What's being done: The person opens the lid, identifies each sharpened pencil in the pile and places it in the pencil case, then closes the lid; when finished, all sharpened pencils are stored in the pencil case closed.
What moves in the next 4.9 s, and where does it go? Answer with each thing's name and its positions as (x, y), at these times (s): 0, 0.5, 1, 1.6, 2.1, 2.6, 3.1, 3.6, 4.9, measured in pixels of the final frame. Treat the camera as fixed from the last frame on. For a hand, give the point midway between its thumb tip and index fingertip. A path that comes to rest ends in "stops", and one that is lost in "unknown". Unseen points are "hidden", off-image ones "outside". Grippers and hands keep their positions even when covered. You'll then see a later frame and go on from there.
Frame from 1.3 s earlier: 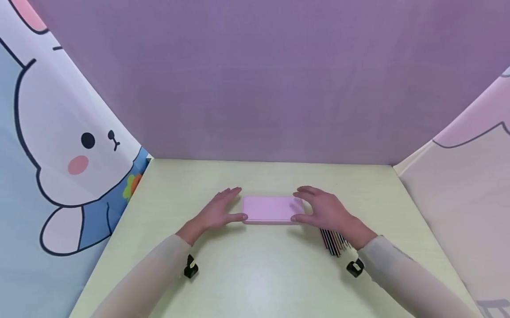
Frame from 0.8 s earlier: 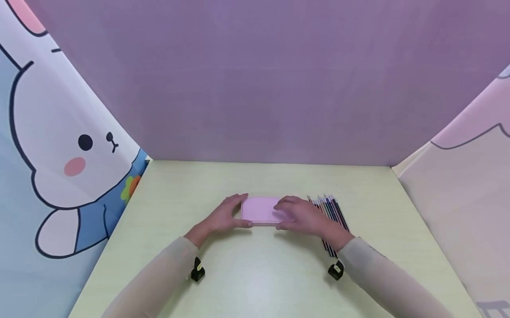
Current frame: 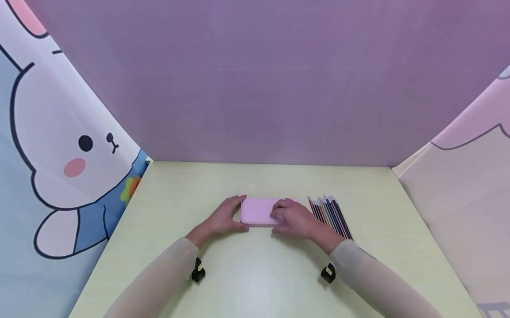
pink pencil case: (270, 212) (271, 211) (271, 209) (271, 207) (270, 206) (271, 207) (272, 208) (272, 206) (273, 200)
right hand: (270, 225) (270, 223) (271, 218) (271, 214) (272, 213) (272, 213) (287, 208) (297, 197) (302, 177)

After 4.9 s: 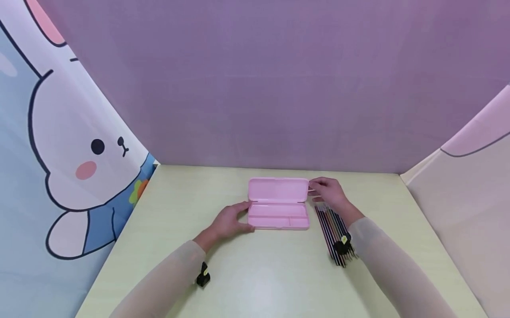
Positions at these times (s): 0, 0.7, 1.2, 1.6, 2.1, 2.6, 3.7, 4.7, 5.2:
black pencil: hidden hidden hidden (353, 232) (353, 232) (353, 232) (356, 232) (326, 202) (289, 193)
right hand: (308, 184) (305, 185) (305, 185) (314, 182) (346, 202) (348, 221) (353, 224) (320, 196) (284, 191)

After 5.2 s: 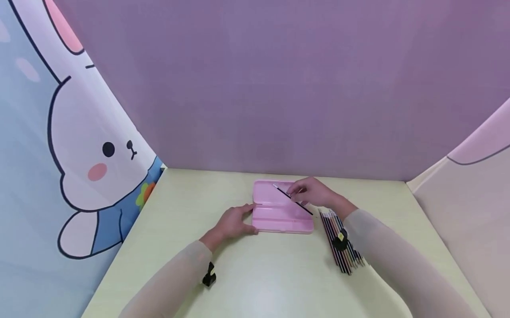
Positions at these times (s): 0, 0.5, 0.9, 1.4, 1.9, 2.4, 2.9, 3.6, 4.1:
black pencil: (293, 200) (286, 206) (282, 213) (282, 215) hidden hidden hidden hidden hidden
right hand: (288, 197) (281, 203) (277, 213) (277, 215) (277, 215) (299, 205) (337, 215) (350, 232) (350, 237)

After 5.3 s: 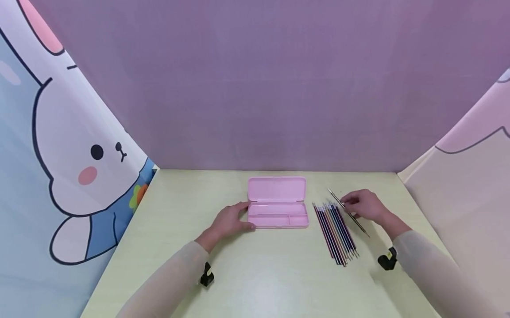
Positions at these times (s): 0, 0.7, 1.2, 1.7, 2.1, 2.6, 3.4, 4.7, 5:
black pencil: (349, 213) (295, 196) (279, 201) (276, 211) stops
right hand: (341, 205) (290, 194) (274, 200) (272, 209) (272, 210) (282, 198) (332, 201) (340, 217) (342, 217)

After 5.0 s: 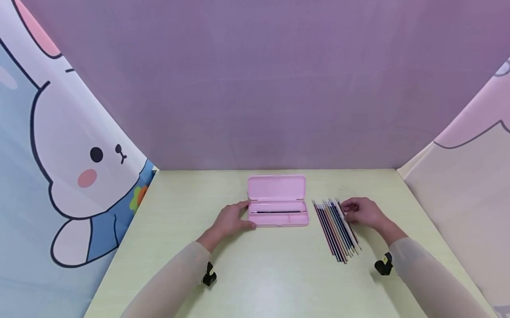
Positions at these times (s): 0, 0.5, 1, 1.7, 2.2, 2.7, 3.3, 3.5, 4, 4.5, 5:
reddish-brown pencil: (349, 224) (350, 222) (345, 208) (286, 189) (280, 198) (278, 205) stops
right hand: (342, 213) (342, 213) (336, 199) (281, 188) (273, 196) (272, 204) (270, 208) (271, 207) (276, 201) (311, 194) (336, 205)

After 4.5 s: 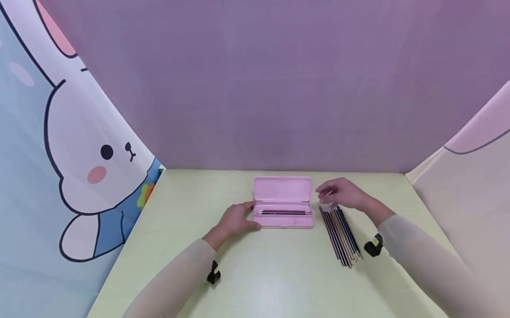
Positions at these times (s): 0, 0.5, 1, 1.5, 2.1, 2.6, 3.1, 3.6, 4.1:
dark green pencil: (351, 232) (351, 232) (351, 232) (351, 232) (355, 230) (356, 228) (348, 211) (308, 199) (289, 198)
right hand: (317, 197) (342, 209) (344, 218) (346, 219) (346, 220) (348, 217) (337, 200) (296, 194) (281, 196)

